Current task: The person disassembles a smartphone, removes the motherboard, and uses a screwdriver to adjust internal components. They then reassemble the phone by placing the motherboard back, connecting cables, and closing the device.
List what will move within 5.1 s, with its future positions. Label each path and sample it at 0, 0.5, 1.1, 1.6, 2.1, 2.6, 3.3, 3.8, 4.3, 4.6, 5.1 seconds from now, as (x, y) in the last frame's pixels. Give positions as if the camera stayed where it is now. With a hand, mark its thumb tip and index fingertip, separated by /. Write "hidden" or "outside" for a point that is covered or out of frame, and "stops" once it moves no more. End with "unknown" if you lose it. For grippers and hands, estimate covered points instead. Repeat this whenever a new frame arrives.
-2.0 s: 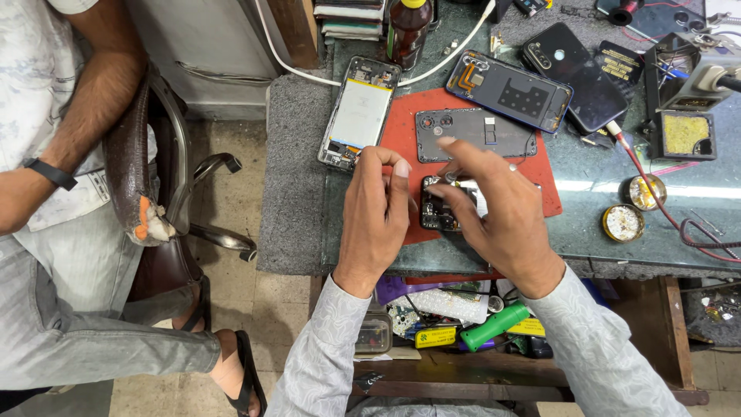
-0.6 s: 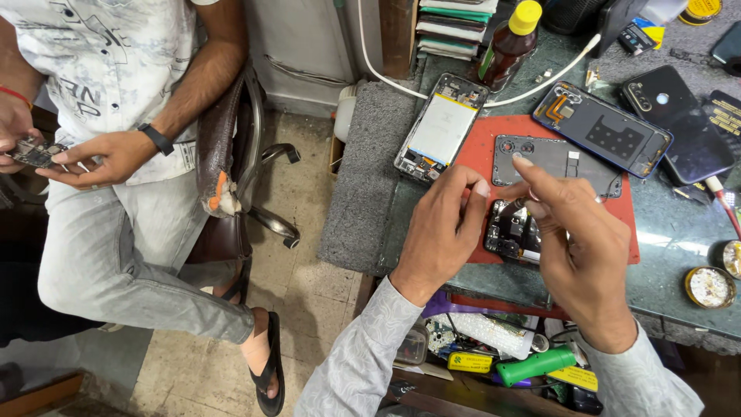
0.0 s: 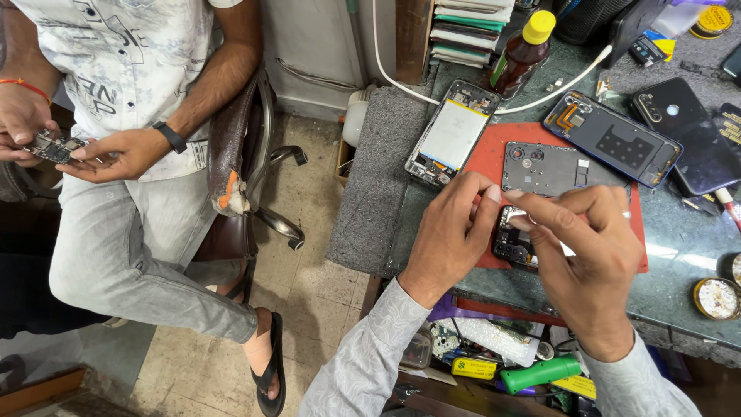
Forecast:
precision screwdriver with red cap: (535, 220) (536, 205) (551, 210) (592, 196) (590, 200) (556, 232) (541, 239) (535, 252) (543, 243) stops
left hand: (496, 191)/(488, 195) (493, 187)/(485, 193) (502, 193)/(493, 192) (514, 211)/(508, 201) (510, 210)/(508, 204) (513, 205)/(510, 198) (505, 214)/(508, 201) (510, 217)/(506, 210) stops
right hand: (515, 212)/(516, 179) (536, 220)/(536, 179) (545, 212)/(542, 168) (574, 202)/(636, 152) (572, 203)/(639, 163) (543, 243)/(573, 196) (542, 255)/(540, 213) (522, 261)/(533, 229) (552, 253)/(539, 220) (555, 254)/(536, 220) (539, 256)/(551, 208)

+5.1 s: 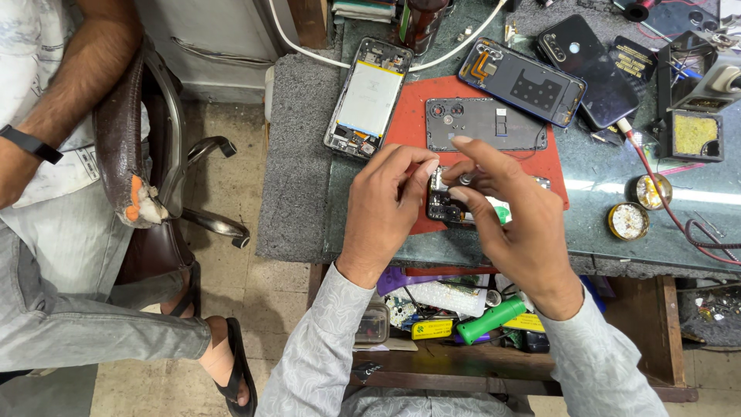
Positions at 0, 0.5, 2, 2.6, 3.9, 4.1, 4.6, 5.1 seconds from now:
precision screwdriver with red cap: (463, 181) (492, 149) (439, 188) (459, 184) (452, 175) (495, 151) (490, 140) (510, 186)
left hand: (434, 162)/(431, 155) (444, 176)/(437, 164) (427, 160)/(425, 154) (430, 166)/(427, 161) (429, 161)/(427, 152) (429, 161)/(428, 155) (442, 169)/(436, 162) (431, 162)/(431, 155)
right hand: (463, 194)/(465, 141) (480, 158)/(517, 113) (431, 197)/(435, 168) (457, 188)/(445, 162) (446, 182)/(449, 125) (478, 161)/(514, 105) (475, 142)/(520, 97) (499, 189)/(535, 147)

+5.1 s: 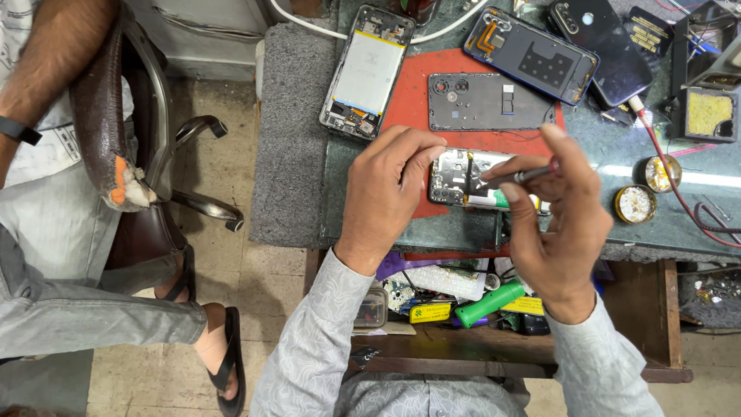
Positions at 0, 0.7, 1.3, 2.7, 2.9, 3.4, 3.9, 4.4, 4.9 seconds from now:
precision screwdriver with red cap: (521, 176) (497, 197) (493, 207) (503, 200) (507, 203) (509, 200) (504, 197) (505, 201) (555, 167)
left hand: (436, 148)/(436, 141) (443, 150)/(440, 145) (445, 155)/(442, 149) (451, 152)/(449, 145) (452, 153)/(450, 146) (455, 153)/(453, 147) (455, 152)/(453, 146) (458, 152)/(455, 146) (465, 156)/(462, 147)
right hand: (508, 178)/(551, 135) (475, 203)/(499, 170) (491, 200)/(487, 182) (505, 191)/(496, 159) (488, 207)/(500, 170) (510, 191)/(505, 163) (508, 198)/(506, 172) (514, 198)/(505, 168) (541, 174)/(586, 119)

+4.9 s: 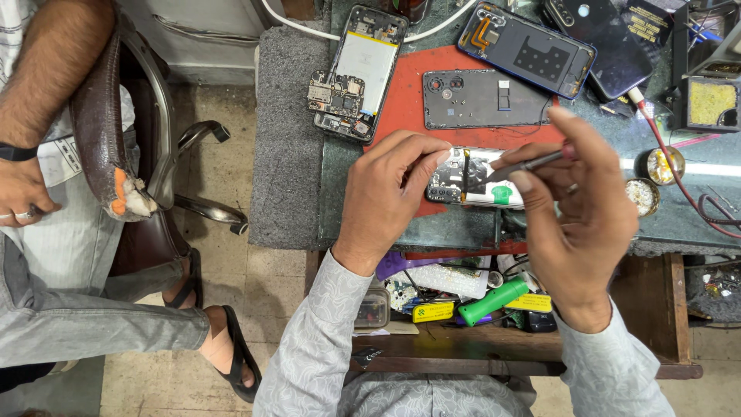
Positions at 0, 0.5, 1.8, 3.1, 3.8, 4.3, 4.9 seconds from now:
precision screwdriver with red cap: (530, 163) (519, 145) (472, 190) (465, 190) (468, 188) (486, 177) (506, 142)
left hand: (445, 155)/(443, 146) (458, 172)/(453, 157) (439, 157)/(437, 151) (439, 155)/(438, 149) (443, 154)/(440, 149) (444, 159)/(439, 152) (452, 169)/(446, 155)
right hand: (518, 171)/(557, 115) (513, 147)/(562, 103) (457, 194)/(478, 157) (479, 196)/(466, 166) (482, 196)/(471, 166) (487, 176)/(500, 126) (502, 142)/(542, 95)

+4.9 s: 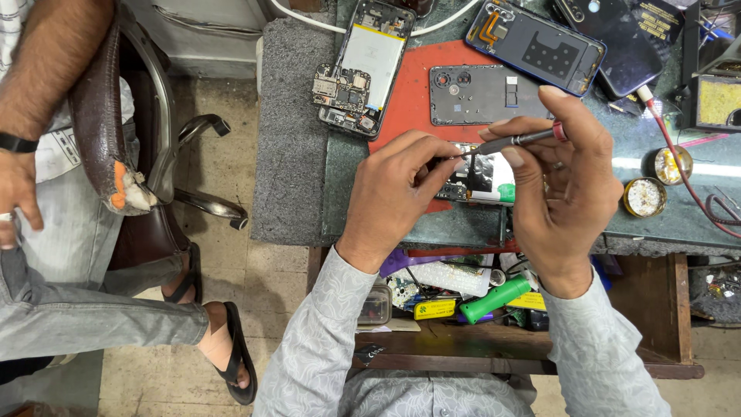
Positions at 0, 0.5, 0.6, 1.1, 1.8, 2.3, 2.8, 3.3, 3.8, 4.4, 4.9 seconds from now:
precision screwdriver with red cap: (515, 140) (486, 179) (480, 182) (459, 182) (472, 187) (462, 177) (470, 186) (500, 155) (523, 134) (650, 133) (694, 135)
left hand: (458, 166)/(452, 152) (447, 155)/(445, 148) (447, 154)/(446, 148) (442, 158)/(444, 148) (445, 158)/(449, 149) (446, 160)/(449, 146) (444, 156)/(451, 148) (453, 160)/(449, 152) (462, 162)/(455, 151) (495, 142)/(498, 132) (626, 56)/(622, 49)
right hand: (511, 140)/(553, 92) (482, 181)/(503, 138) (472, 185)/(489, 142) (450, 185)/(462, 150) (473, 182)/(450, 146) (463, 193)/(454, 147) (461, 176)/(451, 148) (485, 164)/(531, 105) (507, 135)/(572, 85) (630, 138)/(707, 102) (680, 131)/outside

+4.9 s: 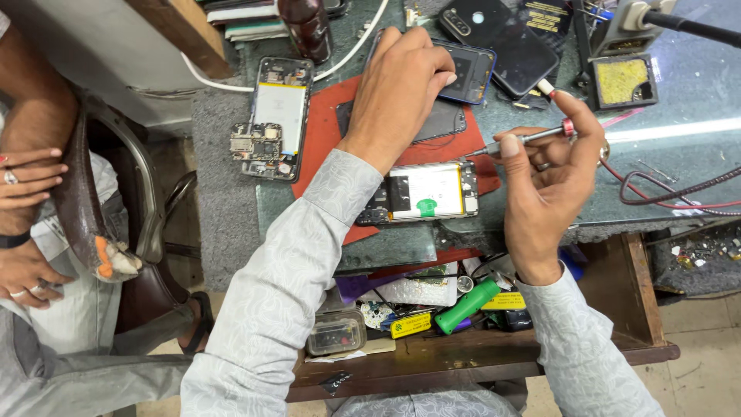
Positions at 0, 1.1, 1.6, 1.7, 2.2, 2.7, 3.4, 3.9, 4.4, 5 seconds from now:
precision screwdriver with red cap: (521, 140) (471, 173) (444, 172) (444, 170) (439, 177) (447, 167) (448, 162) (448, 159) (469, 166) (518, 183)
phone motherboard with cameras: (374, 203) (374, 203) (374, 203) (374, 203) (403, 178) (383, 165) (354, 145) (353, 151) (362, 135) (401, 75)
left hand: (454, 76)/(450, 70) (392, 138)/(395, 127) (401, 208)/(373, 178) (393, 202)/(374, 176) (391, 207)/(373, 183) (383, 200)/(367, 201) (297, 187)/(298, 196) (280, 197)/(284, 197) (297, 184)/(305, 174) (370, 85)/(349, 39)
right hand: (508, 139)/(557, 105) (473, 183)/(474, 166) (454, 171)/(448, 171) (457, 169)/(452, 169) (448, 180)/(444, 172) (425, 163)/(423, 161) (428, 139)/(428, 139) (429, 136)/(431, 136) (439, 136)/(443, 137) (496, 172)/(489, 161)

